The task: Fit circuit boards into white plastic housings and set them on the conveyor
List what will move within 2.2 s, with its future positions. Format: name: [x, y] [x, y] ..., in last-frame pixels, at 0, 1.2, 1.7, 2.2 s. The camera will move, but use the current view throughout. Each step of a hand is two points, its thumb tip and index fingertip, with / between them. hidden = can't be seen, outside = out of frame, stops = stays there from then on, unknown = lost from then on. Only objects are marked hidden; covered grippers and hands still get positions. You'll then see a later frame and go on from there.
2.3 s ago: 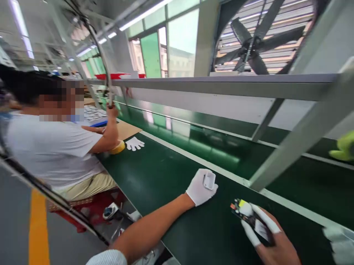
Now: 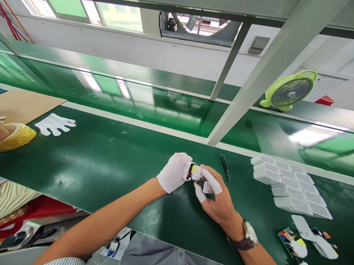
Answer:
small circuit board with yellow and white parts: [196, 174] hidden hidden [183, 167]
white plastic housing: [186, 171] [183, 165] [185, 168] [180, 167]
left hand: [191, 170]/[190, 170] [188, 166]/[187, 162] [190, 170]/[191, 162] [187, 172]/[186, 165]
right hand: [201, 185]/[201, 169] [196, 179]/[189, 169] [196, 180]/[188, 170] [196, 178]/[191, 165]

